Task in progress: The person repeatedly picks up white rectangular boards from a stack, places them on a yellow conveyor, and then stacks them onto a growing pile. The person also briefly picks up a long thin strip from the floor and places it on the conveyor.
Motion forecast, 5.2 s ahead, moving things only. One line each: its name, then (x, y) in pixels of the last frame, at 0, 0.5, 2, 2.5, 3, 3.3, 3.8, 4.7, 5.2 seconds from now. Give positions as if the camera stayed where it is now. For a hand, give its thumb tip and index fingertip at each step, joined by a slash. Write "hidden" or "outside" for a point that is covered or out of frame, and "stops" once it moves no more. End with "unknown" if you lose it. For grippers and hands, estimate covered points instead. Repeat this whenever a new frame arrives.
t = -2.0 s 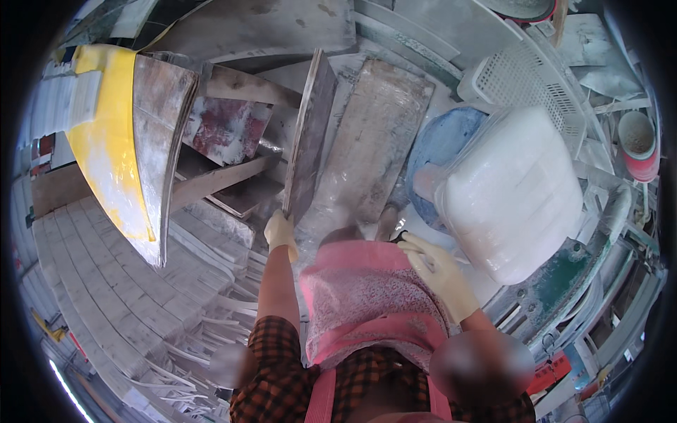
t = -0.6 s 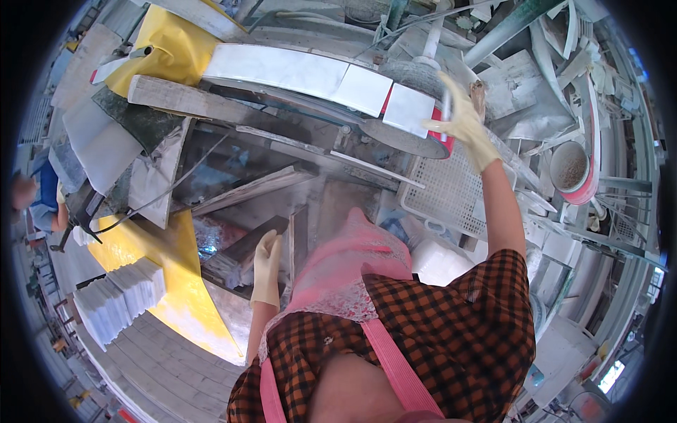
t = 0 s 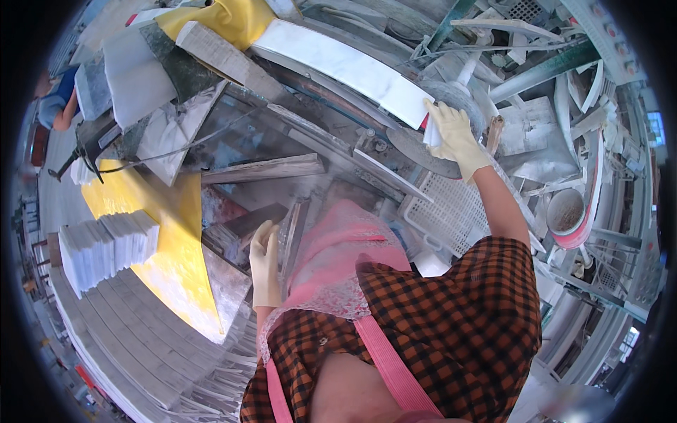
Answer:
small stack of white tiles: (433, 131) (457, 140) (195, 298) (194, 301) (196, 290) (192, 277) (188, 287) (190, 294) (184, 288)
white rectangular tiles: hidden hidden (418, 105) (390, 92) (211, 234) (193, 277) hidden hidden hidden
white rectangular tiles: hidden hidden hidden hidden hidden hidden (360, 75) (334, 62) (270, 95)
left hand: (274, 232)/(268, 222) (274, 234)/(267, 219) (189, 297)/(189, 297) (190, 297)/(192, 292) (186, 288)/(190, 292) (180, 279)/(185, 279) (182, 282)/(180, 288) (181, 291)/(178, 291) (185, 278)/(180, 288)
right hand: (433, 151)/(428, 98) (433, 122)/(444, 72) (423, 122)/(418, 94) (395, 100)/(383, 75) (218, 232)/(216, 217) (193, 298)/(187, 278) (341, 108)/(327, 95) (348, 70)/(332, 53) (273, 91)/(270, 81)

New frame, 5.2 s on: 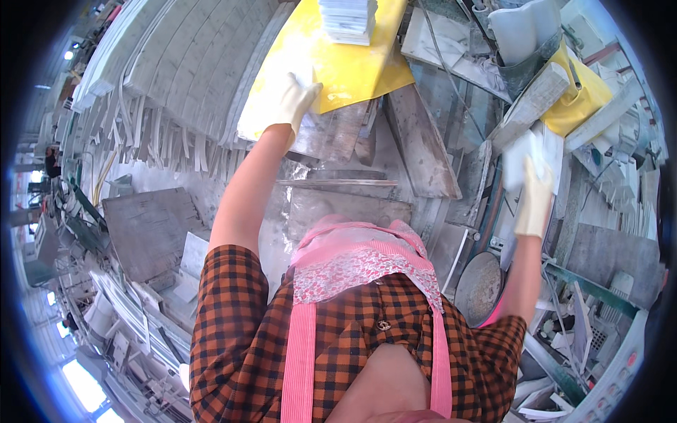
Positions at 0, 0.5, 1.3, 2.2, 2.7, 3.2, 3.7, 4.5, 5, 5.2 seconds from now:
white rectangular tiles: (523, 159) (314, 84) hidden hidden hidden hidden hidden hidden hidden hidden
white rectangular tiles: hidden hidden (543, 156) (532, 184) (525, 229) (533, 207) (552, 183) (327, 81) hidden hidden
left hand: (320, 84)/(298, 78) (318, 79)/(301, 74) (299, 80)/(273, 71) (303, 78)/(278, 68) (308, 73)/(292, 69) (302, 73)/(282, 68) (315, 81)/(285, 73) (330, 70)/(306, 70) (328, 91)/(283, 71) (328, 92)/(284, 72)
right hand: (523, 159)/(526, 152) (313, 77)/(319, 68) (538, 145)/(555, 154) (528, 176)/(547, 176) (511, 245)/(535, 226) (527, 221)/(543, 204) (541, 185)/(550, 176) (314, 89)/(319, 71) (331, 123)/(324, 65) (323, 118)/(325, 60)

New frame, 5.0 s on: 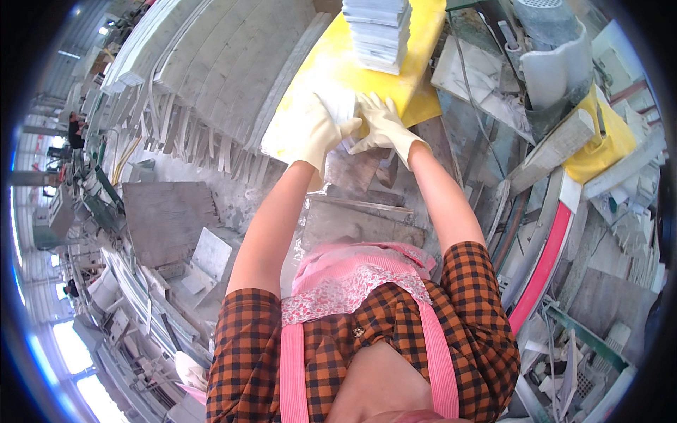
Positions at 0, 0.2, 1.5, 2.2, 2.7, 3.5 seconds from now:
small stack of white tiles: (338, 108) (337, 108) (340, 127) (332, 128) (343, 125) (347, 117)
left hand: (356, 123)/(315, 97) (356, 125)/(316, 98) (344, 153)/(304, 125) (314, 130)/(305, 122) (317, 127)/(318, 115) (342, 136)/(328, 99)
right hand: (356, 154)/(356, 94) (349, 150)/(357, 91) (368, 99)/(351, 102) (347, 109)/(345, 102) (366, 100)/(358, 100) (357, 103)/(350, 100)

